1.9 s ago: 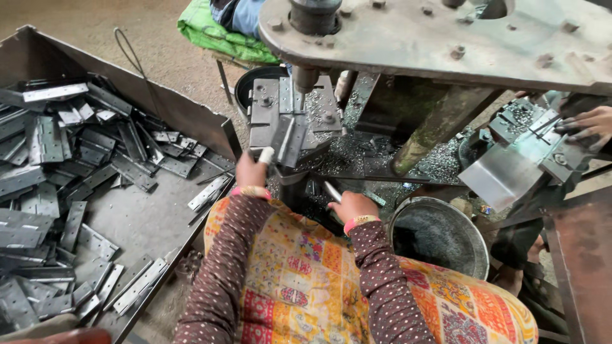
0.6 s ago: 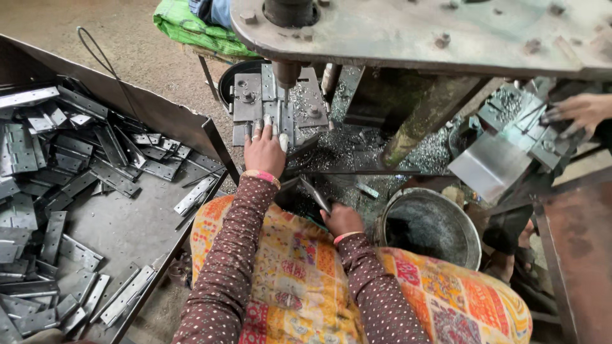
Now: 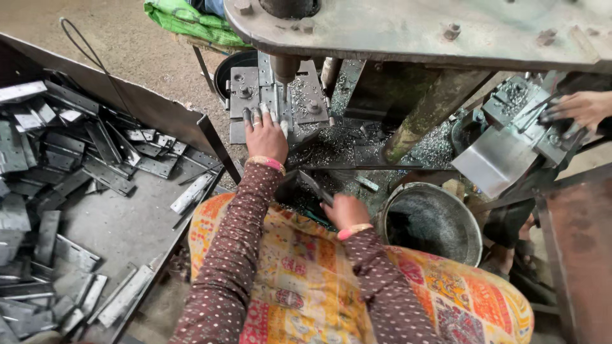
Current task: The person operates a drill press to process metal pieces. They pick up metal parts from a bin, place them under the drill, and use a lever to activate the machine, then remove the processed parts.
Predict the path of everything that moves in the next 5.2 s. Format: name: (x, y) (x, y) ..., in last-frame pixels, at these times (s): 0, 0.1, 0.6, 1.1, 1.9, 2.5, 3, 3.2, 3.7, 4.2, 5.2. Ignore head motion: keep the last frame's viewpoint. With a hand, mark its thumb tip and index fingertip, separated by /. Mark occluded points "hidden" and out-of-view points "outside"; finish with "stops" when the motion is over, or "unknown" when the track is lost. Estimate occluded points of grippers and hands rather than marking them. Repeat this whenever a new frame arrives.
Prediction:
steel butt hinge: (275, 105) (274, 98) (271, 96) (269, 94) (273, 88) (296, 146) (264, 124) (257, 123) (275, 117) (273, 111) (272, 101)
metal drill press lever: (318, 190) (318, 186) (314, 188) (315, 179) (318, 199) (322, 175) (317, 177) (316, 176) (313, 188) (315, 177) (314, 191)
left hand: (278, 127)/(272, 125) (285, 125)/(271, 126) (277, 128)/(270, 130) (275, 122)/(271, 124) (274, 119)/(268, 122) (291, 162)/(285, 151) (278, 132)/(270, 124) (271, 136)/(249, 127) (284, 143)/(273, 131) (276, 129)/(270, 121) (274, 135)/(271, 135)
right hand: (321, 204)/(336, 205) (320, 201)/(335, 202) (319, 206)/(335, 208) (319, 195)/(334, 194) (322, 212)/(339, 217) (324, 166)/(338, 169) (323, 167)/(339, 170) (323, 169)/(339, 172) (316, 202)/(334, 197) (312, 188)/(330, 192) (315, 205)/(331, 209)

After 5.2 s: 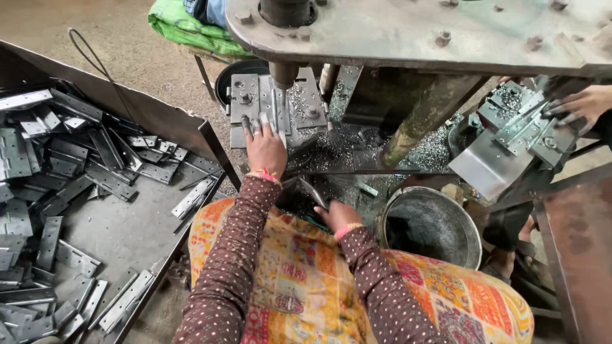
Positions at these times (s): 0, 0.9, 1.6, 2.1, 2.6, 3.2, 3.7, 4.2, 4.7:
steel butt hinge: (274, 105) (270, 94) (271, 85) (278, 89) stops
bent wire hook: (103, 71) (103, 71) (103, 71) (103, 71) (98, 68) (142, 229) (134, 209) (59, 198) (74, 183)
metal drill press lever: (315, 194) (315, 189) (318, 193) (333, 190) (325, 183) (330, 182) (332, 173) (337, 174) (343, 179)
left hand: (276, 138)/(272, 138) (272, 123)/(268, 124) (275, 117)/(270, 121) (192, 108)/(184, 97) (73, 47)/(72, 40) (151, 281)/(142, 265) (171, 242)/(159, 235) (127, 238)/(119, 231) (125, 209)/(122, 211)
right hand: (315, 208)/(332, 212) (316, 204)/(331, 203) (322, 207)/(337, 211) (336, 196)/(346, 192) (332, 187)/(341, 186) (335, 189)/(346, 184) (339, 179)/(350, 178) (343, 181)/(355, 179) (346, 185)/(358, 180)

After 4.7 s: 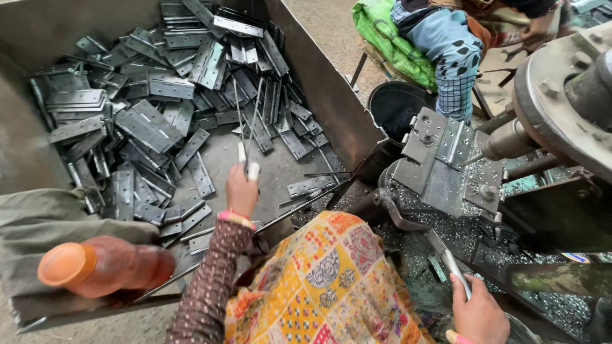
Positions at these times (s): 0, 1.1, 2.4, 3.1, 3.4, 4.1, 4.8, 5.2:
bent wire hook: (247, 124) (238, 38) (232, 26) (251, 122) (254, 84) (236, 60) (238, 169) (235, 61)
metal drill press lever: (453, 268) (455, 278) (461, 285) (458, 282) (456, 284) (452, 284) (448, 284) (452, 287)
left hand: (255, 163)/(250, 162) (237, 73)/(236, 77) (238, 54)/(235, 56) (240, 169)/(241, 157) (251, 131)/(247, 123) (235, 111)/(232, 95) (237, 212)/(234, 195) (237, 95)/(234, 96)
right hand: (455, 277)/(468, 279) (458, 293)/(468, 288) (462, 300)/(473, 293) (457, 296)/(471, 293) (456, 297)/(468, 294) (454, 299)/(466, 293) (449, 299)/(461, 294) (455, 301)/(467, 297)

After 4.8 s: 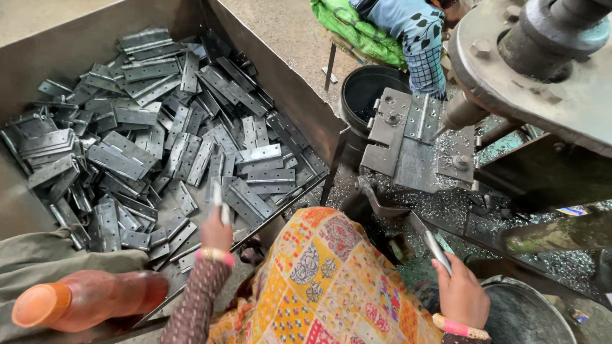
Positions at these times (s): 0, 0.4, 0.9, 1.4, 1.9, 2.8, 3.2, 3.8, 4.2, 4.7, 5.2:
bent wire hook: (218, 177) (195, 73) (204, 105) (221, 200) (240, 111) (204, 146) (219, 128) (158, 202) (250, 121) (310, 75) (310, 75)
metal drill press lever: (435, 248) (440, 251) (438, 251) (434, 249) (435, 249) (433, 249) (433, 250) (431, 250) (426, 250) (421, 245) (419, 248)
left hand: (227, 218)/(221, 202) (207, 106)/(205, 108) (209, 152)/(207, 143) (212, 251)/(213, 236) (236, 150)/(237, 142) (210, 192)/(208, 180) (220, 163)/(219, 163) (164, 248)/(161, 230) (252, 162)/(247, 153) (259, 46)/(253, 51) (300, 141)/(285, 113)
right hand: (437, 262)/(449, 255) (444, 263)/(455, 257) (441, 264)/(452, 258) (435, 264)/(447, 257) (437, 263)/(448, 257) (435, 262)/(445, 257) (435, 264)/(446, 258) (432, 264)/(442, 257) (428, 262)/(437, 256) (424, 260)/(433, 254) (420, 262)/(431, 255)

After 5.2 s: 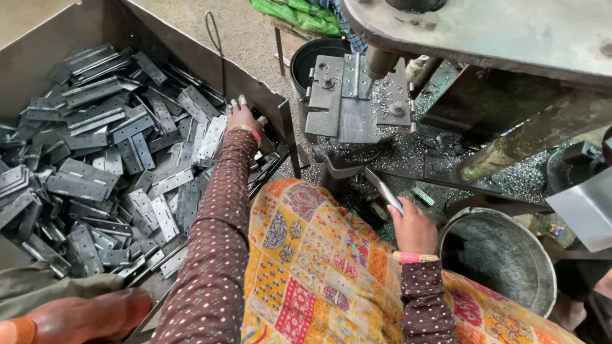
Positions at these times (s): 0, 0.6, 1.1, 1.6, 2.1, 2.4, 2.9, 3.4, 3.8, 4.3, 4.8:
steel butt hinge: (357, 76) (357, 76) (357, 76) (359, 70) (354, 59) (352, 47) (351, 59) hidden hidden hidden hidden
steel butt hinge: (251, 119) (271, 135) (359, 116) (356, 111) (354, 100) (353, 88) (352, 97) (351, 86) (354, 81) (355, 79) (369, 133)
metal drill press lever: (387, 194) (380, 191) (384, 192) (373, 191) (379, 178) (374, 186) (370, 198) (370, 193) (377, 182) (376, 191) (386, 183)
left hand: (262, 121)/(240, 97) (266, 148)/(265, 136) (353, 142)/(351, 126) (352, 138)/(344, 136) (348, 131)/(342, 129) (345, 131)/(341, 130) (343, 128)/(339, 128) (345, 120)/(343, 120) (344, 116)/(340, 119) (346, 107)/(341, 110) (359, 150)/(360, 140)
right hand: (390, 206)/(400, 198) (383, 206)/(394, 199) (386, 207)/(397, 201) (378, 212)/(386, 213) (379, 196)/(393, 197) (377, 205)/(388, 207) (373, 217)/(386, 223) (372, 215)/(384, 215) (377, 201)/(389, 202) (372, 206)/(390, 208) (400, 164)/(419, 164)

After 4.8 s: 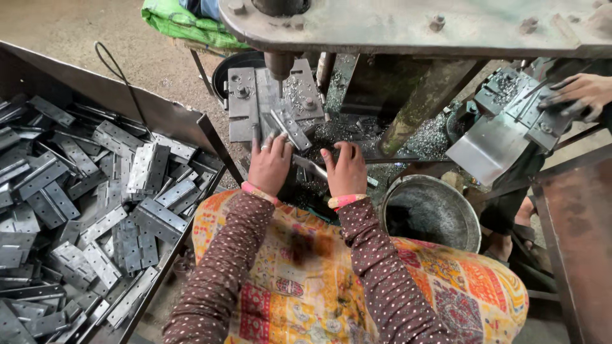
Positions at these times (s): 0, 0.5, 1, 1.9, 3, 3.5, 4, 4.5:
steel butt hinge: (288, 129) (252, 114) (275, 119) (267, 108) (267, 86) stops
steel butt hinge: (148, 168) (148, 168) (148, 168) (148, 168) (148, 168) (148, 168) (149, 161) (179, 141)
metal drill press lever: (316, 170) (315, 170) (312, 168) (313, 194) (317, 180) (332, 187) (332, 184) (326, 186)
left hand: (285, 147)/(284, 138) (270, 120)/(265, 107) (282, 145)/(274, 136) (270, 134)/(266, 128) (270, 118)/(268, 119) (200, 139)/(188, 132) (164, 164)/(153, 154) (166, 141)/(155, 124)
right hand: (322, 151)/(339, 146) (322, 153)/(338, 150) (312, 163)/(330, 163) (317, 209)/(326, 201) (319, 196)/(333, 194) (331, 200)/(349, 200) (330, 198)/(349, 197) (325, 201)/(341, 198)

